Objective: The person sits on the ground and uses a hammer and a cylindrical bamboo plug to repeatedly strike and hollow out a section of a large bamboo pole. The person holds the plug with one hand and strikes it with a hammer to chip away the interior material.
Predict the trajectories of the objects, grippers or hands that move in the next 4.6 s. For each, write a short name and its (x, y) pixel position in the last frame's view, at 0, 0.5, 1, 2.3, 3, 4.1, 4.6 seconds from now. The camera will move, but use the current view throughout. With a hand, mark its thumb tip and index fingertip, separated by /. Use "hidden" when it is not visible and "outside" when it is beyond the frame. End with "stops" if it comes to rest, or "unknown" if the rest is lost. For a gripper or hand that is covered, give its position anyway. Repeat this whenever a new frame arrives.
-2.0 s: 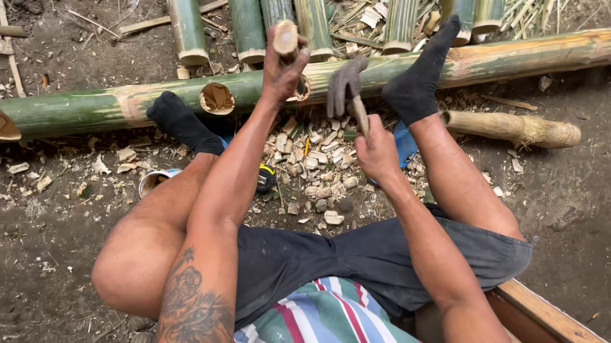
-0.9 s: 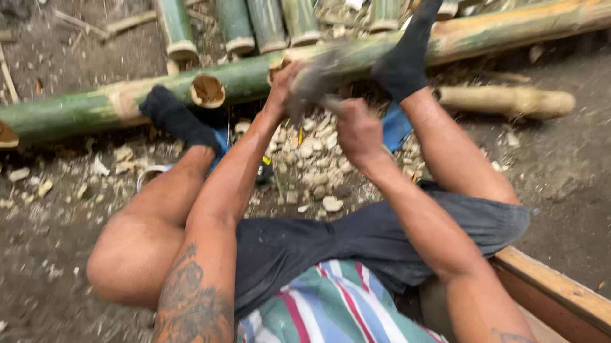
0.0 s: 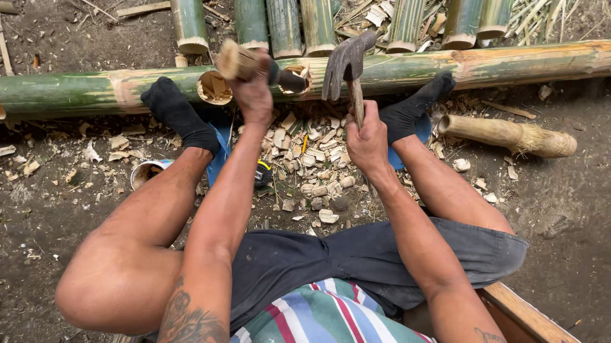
claw hammer with wooden handle: (353, 81) (347, 69) (287, 63) (354, 70) (278, 61) (344, 50) (338, 77)
chisel with round wooden handle: (256, 69) (266, 55) (274, 76) (258, 51) (270, 77) (300, 81) (302, 67)
left hand: (263, 64)/(235, 49) (286, 45)/(268, 34) (296, 60)/(284, 49) (283, 52)/(268, 44) (287, 60)/(278, 55) (323, 91)/(312, 72) (321, 68)/(311, 50)
right hand: (351, 116)/(356, 107) (344, 101)/(351, 96) (321, 78)/(323, 67) (361, 109)/(364, 101) (314, 74)/(317, 67) (367, 102)/(373, 100) (349, 116)/(353, 103)

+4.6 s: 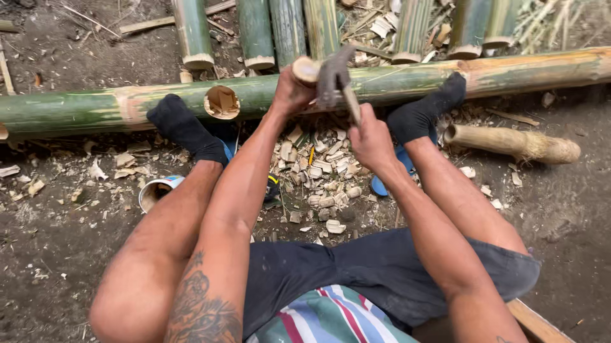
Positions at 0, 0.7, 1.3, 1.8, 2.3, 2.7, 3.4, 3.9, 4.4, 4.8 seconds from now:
claw hammer with wooden handle: (344, 90) (372, 83) (391, 76) (359, 71) (377, 89) (348, 85) (327, 91) (325, 96) (360, 99) (400, 121)
chisel with round wooden handle: (305, 76) (292, 73) (294, 77) (297, 72) (302, 77) (305, 83) (309, 94) (305, 100) (269, 80) (328, 131)
left hand: (325, 78)/(313, 60) (317, 67)/(308, 57) (315, 68)/(307, 59) (319, 70)/(310, 59) (324, 73)/(320, 63) (325, 82)/(317, 63) (323, 94)/(315, 74) (323, 103)/(314, 79) (276, 58)/(268, 51) (341, 135)/(350, 129)
right hand: (355, 128)/(359, 115) (366, 117)/(371, 115) (387, 118)/(390, 107) (376, 108)/(375, 90) (393, 115)/(401, 107) (373, 120)/(382, 104) (345, 117)/(351, 105) (343, 125)/(349, 110) (354, 123)/(355, 116) (381, 128)/(388, 126)

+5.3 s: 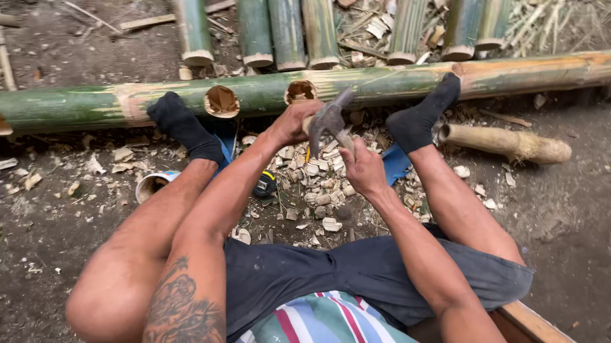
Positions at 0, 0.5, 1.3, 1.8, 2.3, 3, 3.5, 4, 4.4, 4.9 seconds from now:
claw hammer with wooden handle: (336, 129) (334, 130) (372, 185) (369, 121) (348, 169) (347, 215) (325, 172) (323, 181) (326, 190) (320, 204)
chisel with round wooden handle: (308, 120) (308, 99) (321, 141) (281, 47) (307, 144) (303, 146) (305, 134) (309, 130) (299, 142) (297, 135)
left hand: (326, 138)/(330, 118) (323, 109)/(328, 93) (330, 145)/(332, 134) (280, 31)/(260, 9) (315, 163)/(330, 162) (304, 164)/(316, 151) (307, 142)/(314, 136) (318, 143)/(323, 134) (300, 157)/(314, 150) (298, 148)/(309, 135)
right hand: (341, 150)/(351, 150) (339, 148)/(347, 145) (346, 174)/(357, 174) (369, 142)/(374, 144) (350, 183)/(360, 173) (333, 195)/(347, 187) (331, 183)/(346, 176) (329, 189)/(349, 182) (329, 201)/(351, 190) (322, 205)/(339, 192)

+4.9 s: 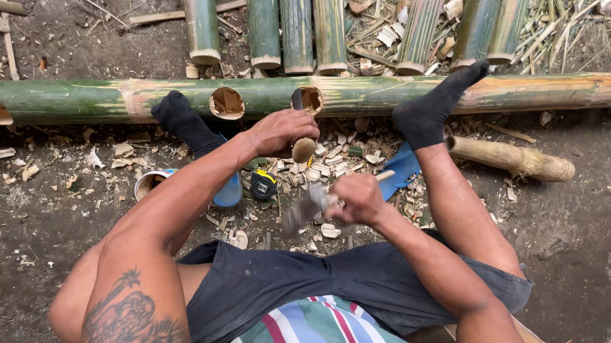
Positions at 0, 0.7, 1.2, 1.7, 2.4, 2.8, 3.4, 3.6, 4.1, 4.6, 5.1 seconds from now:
claw hammer with wooden handle: (323, 203) (315, 161) (316, 188) (321, 165) (321, 138) (325, 149) (352, 173) (352, 187) (342, 203) (332, 212) (342, 171)
chisel with round wooden handle: (303, 133) (303, 121) (295, 136) (296, 128) (297, 119) (307, 113) (315, 84) (319, 145) (321, 147) (322, 143) (323, 132)
left hand: (303, 146)/(315, 134) (326, 156)/(327, 131) (294, 153)/(307, 146) (298, 139)/(309, 131) (313, 123)/(319, 103) (328, 118)/(323, 103) (333, 96)/(319, 64) (315, 152)/(333, 154) (319, 155)/(330, 155) (320, 148)/(332, 149) (322, 148)/(332, 145)
right hand: (324, 205)/(342, 193) (321, 173)/(339, 169) (321, 198)/(345, 193) (323, 181)/(348, 180) (321, 153)/(341, 155) (331, 151)/(348, 158) (355, 187)/(372, 187) (354, 200)/(378, 197) (346, 214)/(370, 205) (340, 215)/(366, 203) (339, 192)/(365, 186)

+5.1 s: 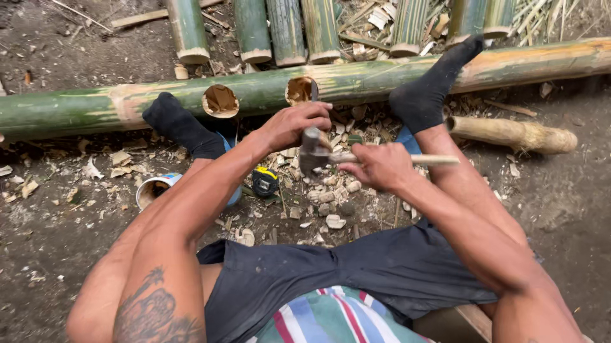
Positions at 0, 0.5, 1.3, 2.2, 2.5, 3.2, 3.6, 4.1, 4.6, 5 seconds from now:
claw hammer with wooden handle: (336, 157) (327, 174) (337, 177) (336, 116) (376, 130) (380, 138) (361, 138) (399, 182) (338, 111) (367, 128)
chisel with round wooden handle: (314, 119) (306, 119) (314, 121) (307, 104) (323, 132) (334, 109) (333, 101) (336, 106) (314, 93) (316, 114)
left hand: (314, 136)/(325, 132) (303, 132)/(315, 131) (304, 122)/(326, 121) (319, 119)/(328, 100) (328, 134)/(337, 133) (348, 123)/(360, 116) (345, 116)/(356, 104) (339, 126)/(349, 105) (331, 116)/(337, 87) (317, 113)/(333, 112)
right hand: (335, 179)/(361, 170) (333, 183)/(354, 172) (343, 177)/(361, 174) (345, 131)/(354, 135) (378, 150)/(382, 153) (382, 161)/(389, 165) (367, 160)/(377, 165) (370, 170)/(368, 167) (356, 139)/(361, 141) (369, 145)/(376, 153)

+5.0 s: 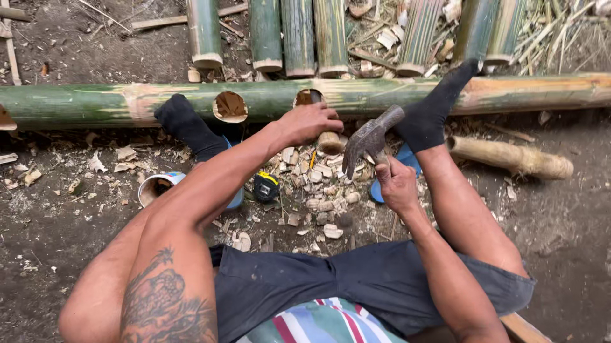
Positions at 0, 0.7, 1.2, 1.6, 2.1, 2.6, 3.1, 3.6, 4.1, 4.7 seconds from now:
claw hammer with wooden handle: (374, 145) (339, 179) (325, 182) (317, 169) (304, 178) (300, 168) (301, 148) (298, 144) (354, 102) (326, 89)
chisel with round wooden handle: (325, 128) (297, 137) (299, 130) (295, 124) (296, 127) (296, 126) (299, 117) (303, 113) (315, 82) (310, 94)
left hand: (325, 127)/(341, 127) (299, 152)/(310, 140) (296, 136)/(306, 129) (296, 134)/(305, 124) (296, 138)/(305, 126) (295, 135)/(304, 122) (298, 134)/(306, 117) (299, 130)/(314, 103) (318, 94)/(329, 74) (324, 82)/(318, 61)
right hand: (376, 161)/(381, 170) (344, 192)/(361, 195) (331, 194)/(352, 188) (320, 182)/(344, 176) (310, 191)/(334, 181) (310, 178)/(335, 172) (306, 174)/(334, 165) (308, 162)/(334, 157) (354, 123)/(368, 119) (339, 94)/(348, 97)

